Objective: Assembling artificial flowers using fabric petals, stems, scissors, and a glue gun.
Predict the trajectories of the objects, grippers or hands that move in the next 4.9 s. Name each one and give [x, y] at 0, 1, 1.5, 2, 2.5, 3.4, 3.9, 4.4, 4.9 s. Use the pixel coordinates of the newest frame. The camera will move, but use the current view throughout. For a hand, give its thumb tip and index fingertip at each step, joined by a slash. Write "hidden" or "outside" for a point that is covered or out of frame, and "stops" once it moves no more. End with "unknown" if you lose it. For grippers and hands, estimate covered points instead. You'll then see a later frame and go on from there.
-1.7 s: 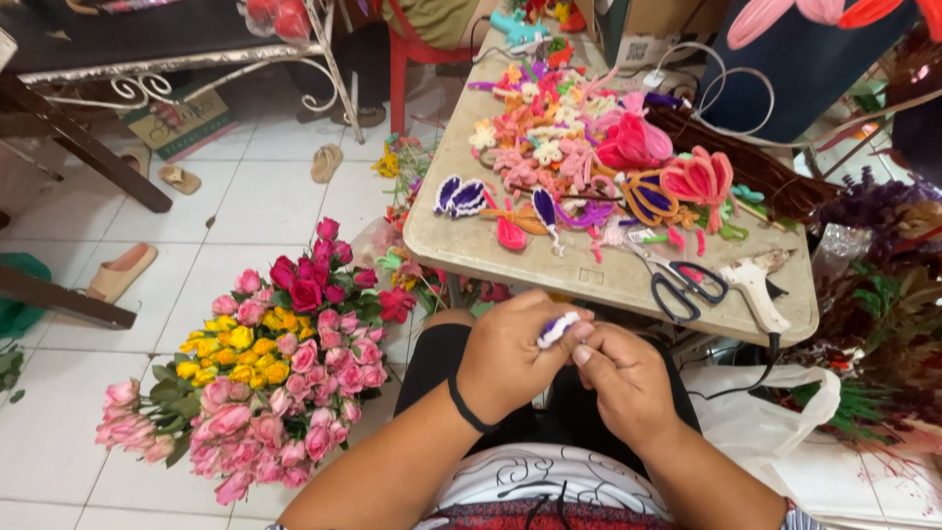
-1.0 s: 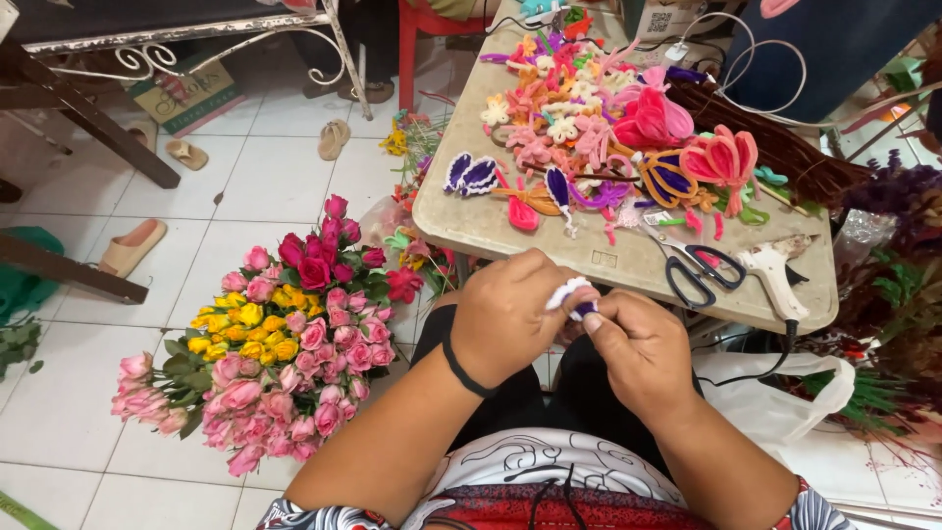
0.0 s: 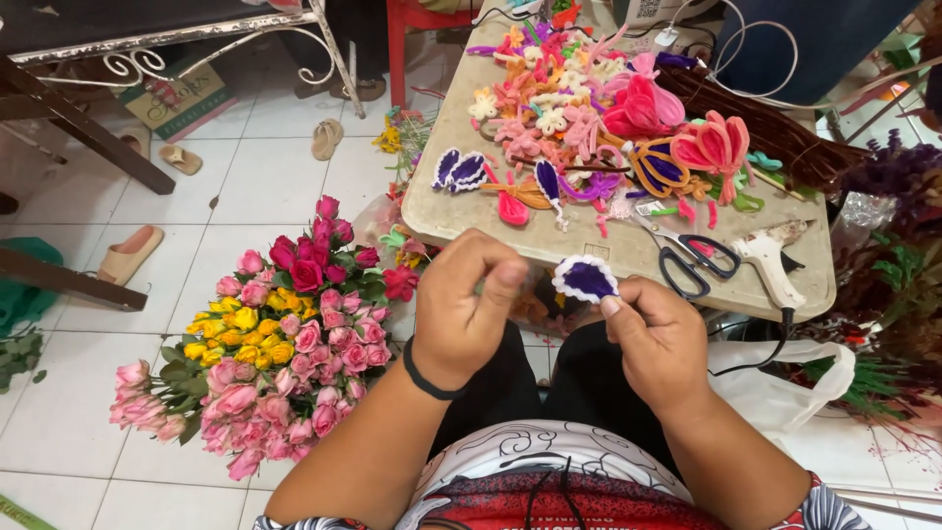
purple petal with white edging: [586, 278] [569, 303] [580, 304] [586, 304] [586, 302] [598, 307] [593, 308] [600, 310] [579, 305]
left hand: [534, 270]/[531, 264] [580, 296]/[576, 282] [580, 305]/[582, 291] [580, 311]/[578, 292] [583, 312]/[577, 293] [583, 315]/[576, 309] [578, 315]/[575, 312] [585, 318]/[585, 302] [588, 317]/[584, 297]
right hand: [608, 305]/[601, 330] [577, 320]/[580, 303] [590, 309]/[595, 325] [598, 307]/[599, 322] [600, 304]/[601, 317] [591, 316]/[594, 321] [593, 316]/[593, 319] [600, 312]/[599, 316] [588, 323]/[584, 351]

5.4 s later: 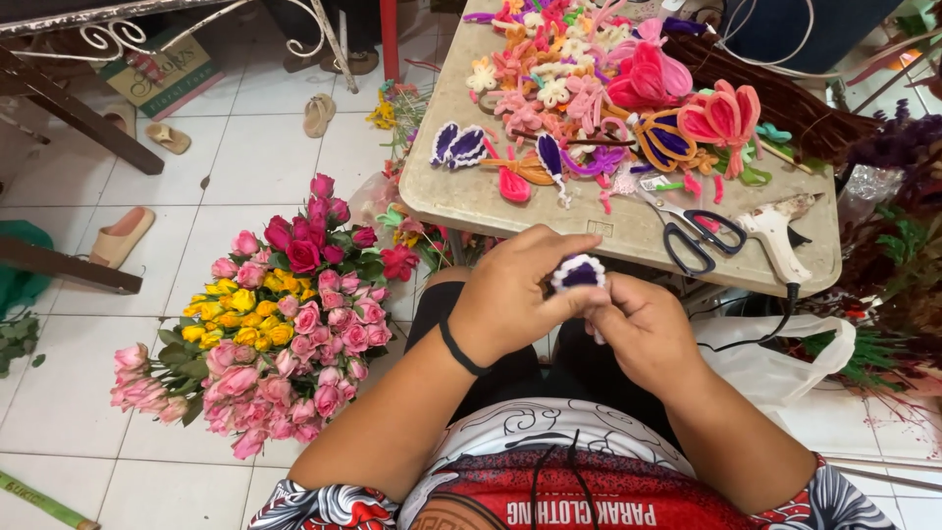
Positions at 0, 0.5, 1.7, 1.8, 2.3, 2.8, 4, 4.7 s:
purple petal with white edging: [578, 275] [573, 281] [513, 252] [505, 247] [505, 257] [495, 255] [503, 261] [530, 282]
dark-handled scissors: [687, 228] [687, 228] [687, 228] [681, 225] [686, 224] [703, 263] [589, 340] [597, 336]
left hand: [596, 285]/[598, 252] [560, 260]/[596, 243] [554, 260]/[552, 255] [538, 256]/[547, 249] [534, 263]/[540, 251] [522, 258]/[530, 248] [540, 258]/[540, 242] [570, 275]/[571, 265]
right hand: [588, 305]/[588, 331] [587, 307]/[591, 335] [639, 255]/[647, 230] [682, 229]/[702, 196] [699, 241]/[708, 206] [710, 285]/[711, 270] [561, 372]/[574, 316] [568, 358]/[578, 316]

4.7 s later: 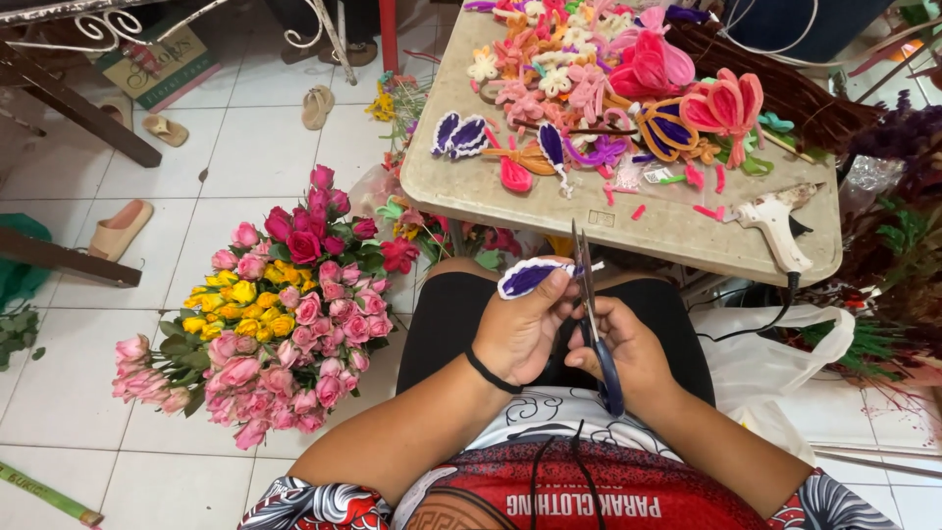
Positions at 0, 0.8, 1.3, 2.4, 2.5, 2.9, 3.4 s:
purple petal with white edging: [528, 278] [512, 289] [492, 283] [465, 160] [466, 160] [469, 159] [488, 159]
dark-handled scissors: [595, 333] [581, 336] [606, 333] [702, 267] [695, 253] [676, 224] [695, 234]
left hand: [568, 271]/[569, 262] [547, 277]/[550, 277] [522, 271]/[529, 268] [478, 178]/[456, 136] [475, 179]/[459, 138] [475, 183]/[454, 145] [501, 173]/[497, 139]
right hand: [566, 354]/[576, 312] [559, 361]/[563, 330] [586, 357]/[581, 318] [703, 291]/[732, 270] [699, 279]/[726, 264] [679, 235]/[692, 219] [603, 221]/[604, 209]

